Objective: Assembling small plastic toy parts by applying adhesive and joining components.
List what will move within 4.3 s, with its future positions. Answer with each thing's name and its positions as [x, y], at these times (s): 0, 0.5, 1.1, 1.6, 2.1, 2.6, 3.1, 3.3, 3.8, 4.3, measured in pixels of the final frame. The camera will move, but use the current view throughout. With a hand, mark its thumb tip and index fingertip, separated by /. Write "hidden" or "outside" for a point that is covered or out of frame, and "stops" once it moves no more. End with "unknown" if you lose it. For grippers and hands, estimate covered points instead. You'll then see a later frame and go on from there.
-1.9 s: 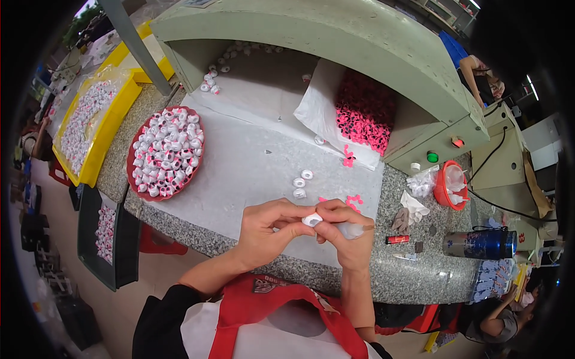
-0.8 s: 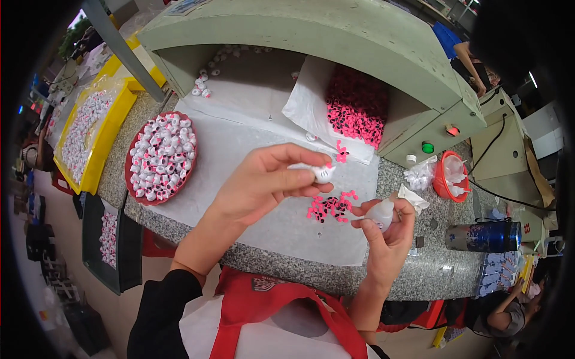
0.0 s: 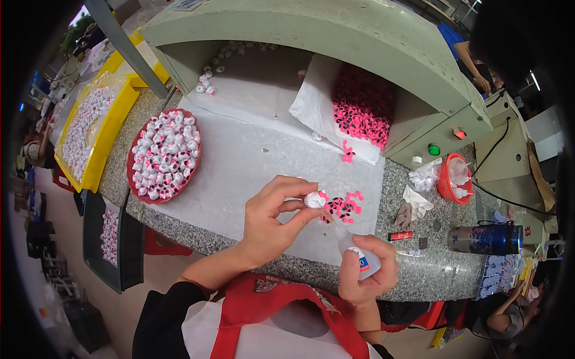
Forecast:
clear glue bottle: [358, 258] [359, 259] [355, 258] [360, 257] [363, 258] [336, 195] [357, 221] [359, 222] [349, 234] [345, 216]
white plastic toy head: [318, 200] [313, 199] [312, 200] [314, 200] [313, 200] [288, 187] [314, 205] [316, 207] [315, 213] [319, 199]
right hand: [346, 249]/[362, 237] [344, 254]/[353, 241] [342, 252]/[351, 240] [349, 249]/[362, 237] [350, 250]/[361, 238] [332, 199]/[337, 192] [327, 217]/[333, 212] [325, 218]/[333, 212] [321, 223]/[328, 209] [318, 209]/[326, 195]

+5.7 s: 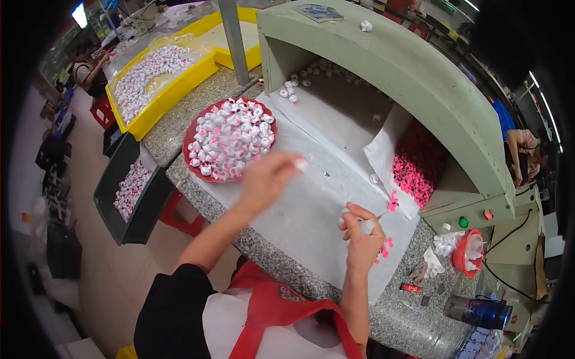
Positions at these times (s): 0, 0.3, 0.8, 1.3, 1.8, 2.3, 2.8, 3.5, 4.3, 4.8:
clear glue bottle: [367, 226] [407, 247] [413, 264] [390, 292] [388, 289] [392, 292] [394, 292] [384, 238] [406, 255] [389, 261]
white plastic toy head: [353, 210] [353, 210] [372, 201] [367, 232] [365, 231] [365, 229] [364, 230] [357, 222] [349, 225] [362, 240]
pink and black toy piece: hidden hidden hidden hidden hidden hidden hidden hidden [385, 241] [367, 243]
left hand: [291, 171]/[295, 160] [275, 143]/[280, 131] [368, 201]/[378, 190] [361, 240]/[374, 222] [359, 239]/[371, 220] [360, 238]/[370, 217] [360, 238]/[368, 217] [351, 230]/[361, 211] [343, 234]/[350, 215] [353, 249]/[366, 233]
right hand: [347, 215]/[350, 213] [392, 228]/[392, 228] [400, 255]/[418, 246] [383, 284]/[399, 272] [379, 280]/[395, 270] [383, 281]/[395, 273] [385, 282]/[398, 273] [377, 240]/[382, 234] [380, 248]/[382, 242] [364, 249]/[372, 247]

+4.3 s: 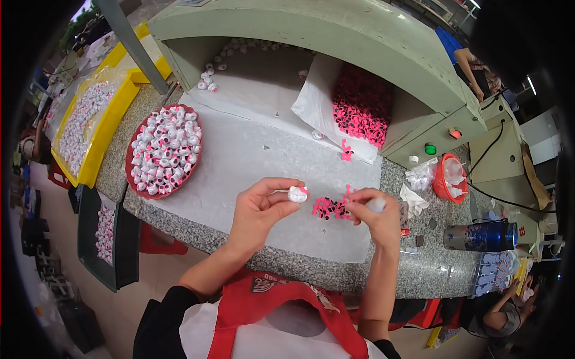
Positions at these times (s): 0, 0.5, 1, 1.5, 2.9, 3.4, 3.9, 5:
clear glue bottle: [376, 205] [354, 219] [356, 227] [343, 215] [325, 181] [367, 211] [394, 215] [378, 241]
white plastic toy head: [298, 194] [315, 205] [318, 210] [319, 197] hidden hidden hidden hidden
white plastic toy head: [317, 135] [317, 135] [317, 135] [317, 135] [317, 135] hidden hidden [315, 185]
pink and black toy piece: [348, 197] [322, 206] [323, 212] [320, 199] hidden hidden hidden hidden
left hand: [294, 205]/[295, 183] [307, 218]/[314, 196] [313, 217]/[320, 201] [307, 194]/[310, 178] [164, 137]/[161, 127] [312, 135]/[312, 127] [326, 152]/[331, 140] [315, 198]/[317, 169]
right hand: [344, 206]/[345, 199] [321, 215]/[330, 210] [324, 220]/[330, 210] [320, 204]/[327, 191] [296, 172]/[301, 158] [344, 198]/[349, 186] [372, 197]/[378, 186] [372, 241]/[382, 221]

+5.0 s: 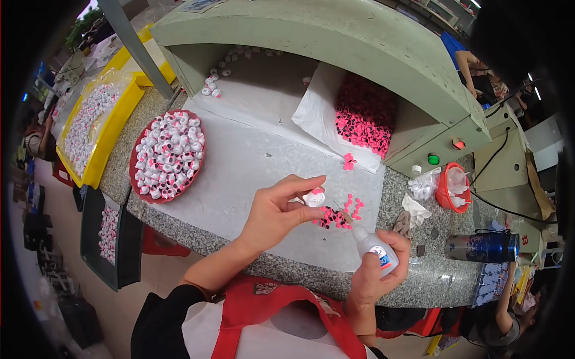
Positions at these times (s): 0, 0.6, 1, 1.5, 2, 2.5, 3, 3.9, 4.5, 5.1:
clear glue bottle: [376, 253] [360, 258] [357, 261] [360, 259] [363, 264] [364, 263] [360, 192] [381, 218] [360, 230] [353, 244]
white plastic toy head: [314, 197] [317, 199] [317, 201] [317, 202] [319, 204] [318, 204] [318, 201] [320, 203] [317, 206] [319, 221]
pink and black toy piece: hidden hidden hidden hidden hidden hidden hidden [360, 209] [324, 215] [324, 225]
left hand: [316, 209]/[318, 179] [311, 212]/[316, 185] [311, 213]/[318, 187] [311, 215]/[317, 188] [312, 219]/[318, 190] [311, 217]/[316, 188] [312, 213]/[317, 190] [314, 213]/[317, 191] [311, 217]/[320, 195] [313, 229]/[321, 210]
right hand: [370, 253]/[381, 233] [342, 247]/[359, 236] [342, 249]/[354, 239] [345, 249]/[356, 238] [347, 252]/[360, 242] [348, 252]/[358, 242] [354, 199]/[362, 195] [368, 215]/[371, 206] [326, 227]/[332, 220] [323, 235]/[332, 218]

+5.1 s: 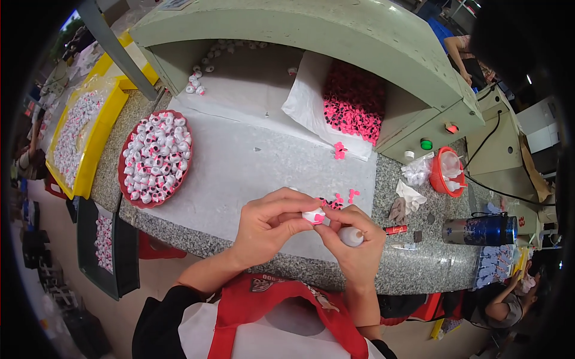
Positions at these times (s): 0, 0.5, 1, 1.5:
clear glue bottle: [350, 236] [352, 231] [355, 221] [335, 214]
white plastic toy head: [314, 215] [316, 216] [319, 205] [301, 205]
pink and black toy piece: [319, 218] [321, 220] [323, 206] hidden
left hand: [308, 223]/[315, 203] [311, 220]/[318, 204] [310, 209]/[314, 189] [295, 212]/[297, 196]
right hand: [319, 229]/[326, 210] [321, 226]/[326, 212] [320, 215]/[331, 198] [304, 215]/[305, 202]

